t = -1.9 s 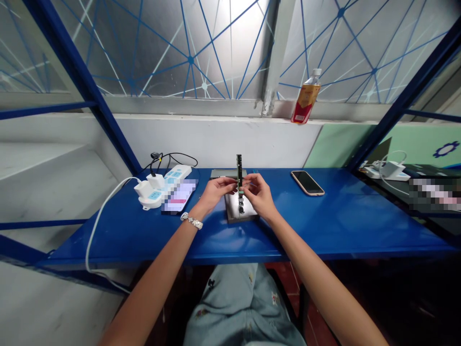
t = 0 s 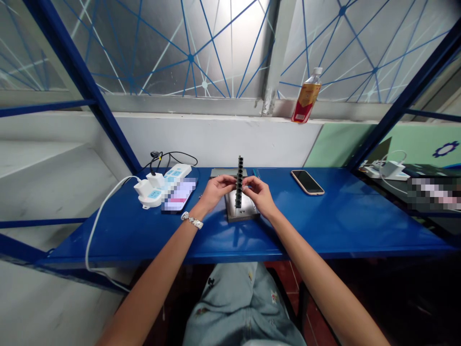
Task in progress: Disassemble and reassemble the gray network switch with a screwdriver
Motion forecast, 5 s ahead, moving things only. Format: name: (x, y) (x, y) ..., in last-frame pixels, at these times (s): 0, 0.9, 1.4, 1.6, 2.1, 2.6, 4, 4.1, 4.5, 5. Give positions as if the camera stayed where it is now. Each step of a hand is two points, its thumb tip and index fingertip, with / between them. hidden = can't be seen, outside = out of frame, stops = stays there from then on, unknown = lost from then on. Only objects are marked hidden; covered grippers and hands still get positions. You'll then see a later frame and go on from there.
left hand: (237, 186)/(235, 181) (239, 186)/(237, 180) (229, 176)/(232, 173) (230, 176)/(233, 175) (231, 177)/(232, 172) (226, 177)/(224, 173) (231, 181)/(232, 178) (236, 185)/(235, 179) (235, 183)/(232, 181) (230, 179)/(226, 187)
right hand: (240, 187)/(242, 185) (240, 187)/(241, 186) (248, 180)/(249, 182) (245, 182)/(246, 185) (235, 192)/(235, 189) (251, 179)/(247, 181) (241, 183)/(236, 186) (240, 182)/(237, 186) (241, 183)/(241, 184) (252, 181)/(251, 181)

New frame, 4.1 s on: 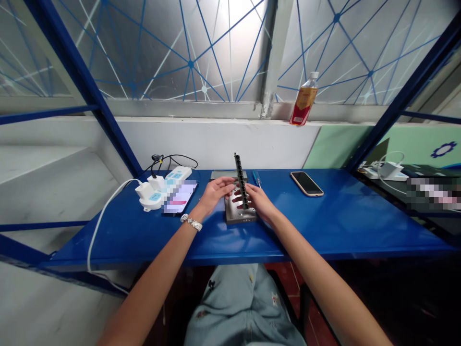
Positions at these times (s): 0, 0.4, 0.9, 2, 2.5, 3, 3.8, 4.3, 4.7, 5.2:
left hand: (235, 187)/(235, 181) (234, 185)/(232, 183) (230, 181)/(226, 189) (230, 181)/(226, 170) (231, 181)/(230, 177) (229, 181)/(227, 175) (227, 181)/(229, 175) (232, 184)/(233, 179) (236, 186)/(239, 181) (233, 184)/(226, 173)
right hand: (240, 184)/(237, 188) (241, 184)/(241, 185) (252, 182)/(250, 183) (254, 184)/(253, 179) (251, 185)/(253, 174) (249, 189)/(246, 173) (249, 183)/(246, 174) (249, 185)/(244, 178) (247, 187)/(242, 186) (247, 188)/(244, 186)

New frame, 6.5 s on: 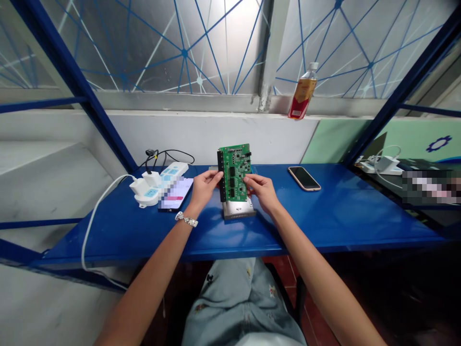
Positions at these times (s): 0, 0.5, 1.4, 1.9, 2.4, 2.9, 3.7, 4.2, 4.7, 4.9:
green circuit board: (234, 173) (237, 180) (241, 182) (236, 177) (233, 184) (237, 181) (241, 184) (238, 182) (234, 177) (234, 176)
left hand: (224, 173)/(223, 175) (236, 183)/(232, 180) (240, 184)/(234, 182) (239, 184)/(235, 182) (236, 183)/(233, 179) (237, 182)/(235, 179) (239, 185)/(236, 182) (236, 181)/(235, 183) (226, 178)/(227, 175) (227, 177)/(229, 173)
right hand: (243, 180)/(242, 179) (240, 176)/(238, 187) (239, 178)/(242, 186) (238, 180)/(238, 179) (240, 179)/(238, 179) (238, 183)/(242, 178) (241, 181)/(243, 183) (239, 184)/(240, 185) (250, 178)/(252, 168) (247, 178)/(246, 180)

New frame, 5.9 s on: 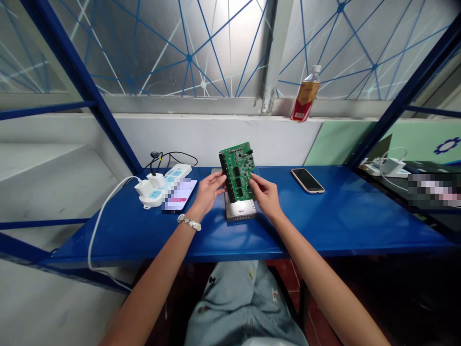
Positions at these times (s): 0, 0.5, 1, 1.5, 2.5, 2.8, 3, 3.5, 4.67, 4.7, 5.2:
green circuit board: (238, 172) (245, 176) (247, 176) (245, 177) (240, 175) (244, 180) (245, 183) (239, 183) stops
left hand: (227, 178)/(226, 174) (237, 186)/(240, 180) (221, 175)/(221, 179) (227, 176)/(227, 182) (232, 182)/(230, 179) (229, 181)/(233, 175) (231, 181)/(230, 170) (231, 179)/(233, 181) (230, 180)/(232, 173) (231, 181)/(232, 173) (230, 178)/(233, 181)
right hand: (250, 181)/(245, 174) (248, 177)/(246, 188) (247, 186)/(240, 187) (245, 185)/(238, 187) (252, 179)/(252, 183) (261, 177)/(254, 177) (253, 181)/(253, 178) (252, 186)/(250, 171) (247, 189)/(244, 183) (247, 189)/(244, 182) (250, 182)/(253, 183)

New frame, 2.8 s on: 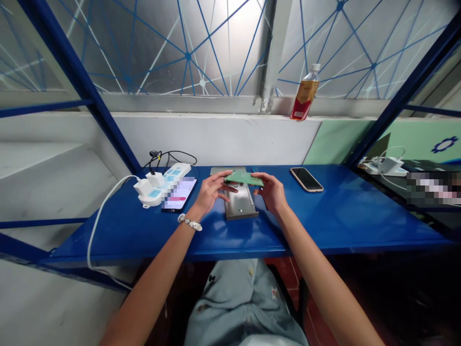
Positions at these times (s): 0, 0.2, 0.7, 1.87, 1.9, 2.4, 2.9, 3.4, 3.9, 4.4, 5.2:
green circuit board: (243, 179) (244, 182) (239, 182) (239, 180) (239, 180) (240, 182) (242, 177) (244, 182) (236, 177) (242, 184) (253, 180)
left hand: (228, 180)/(232, 174) (230, 180)/(229, 169) (230, 178)/(232, 180) (229, 179)/(231, 172) (230, 180)/(232, 172) (229, 177)/(232, 180) (230, 179)/(233, 185) (235, 186)/(235, 177) (234, 186)/(232, 173) (238, 187)/(237, 176) (232, 193)/(230, 182)
right hand: (260, 176)/(253, 176) (252, 180)/(252, 177) (251, 185)/(249, 170) (246, 188)/(243, 182) (246, 188)/(243, 181) (249, 181)/(252, 182) (252, 178)/(254, 179) (249, 185)/(248, 180) (243, 194)/(236, 184) (245, 185)/(244, 185) (252, 178)/(248, 184)

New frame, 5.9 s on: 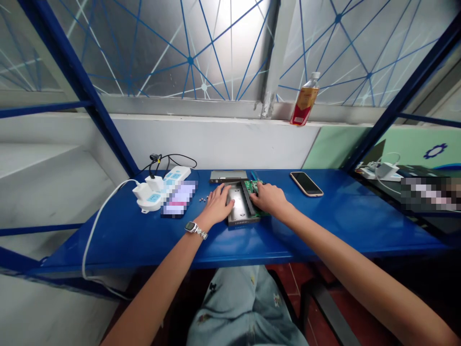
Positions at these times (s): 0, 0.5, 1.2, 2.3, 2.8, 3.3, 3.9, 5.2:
green circuit board: (254, 197) (245, 201) (244, 201) (243, 201) (239, 202) stops
blue-handled screwdriver: (256, 177) (256, 177) (256, 177) (256, 177) (256, 177) (256, 181) (264, 175) (274, 178)
left hand: (233, 200)/(232, 187) (232, 195)/(231, 183) (235, 196)/(230, 186) (234, 195)/(227, 184) (234, 196)/(228, 183) (231, 203)/(228, 183) (207, 192)/(209, 194) (230, 185)/(228, 186)
right hand: (254, 193)/(258, 190) (244, 194)/(250, 191) (241, 196)/(248, 198) (241, 196)/(248, 197) (237, 197)/(242, 199) (253, 189)/(257, 190) (261, 176)/(264, 183) (253, 179)/(253, 180)

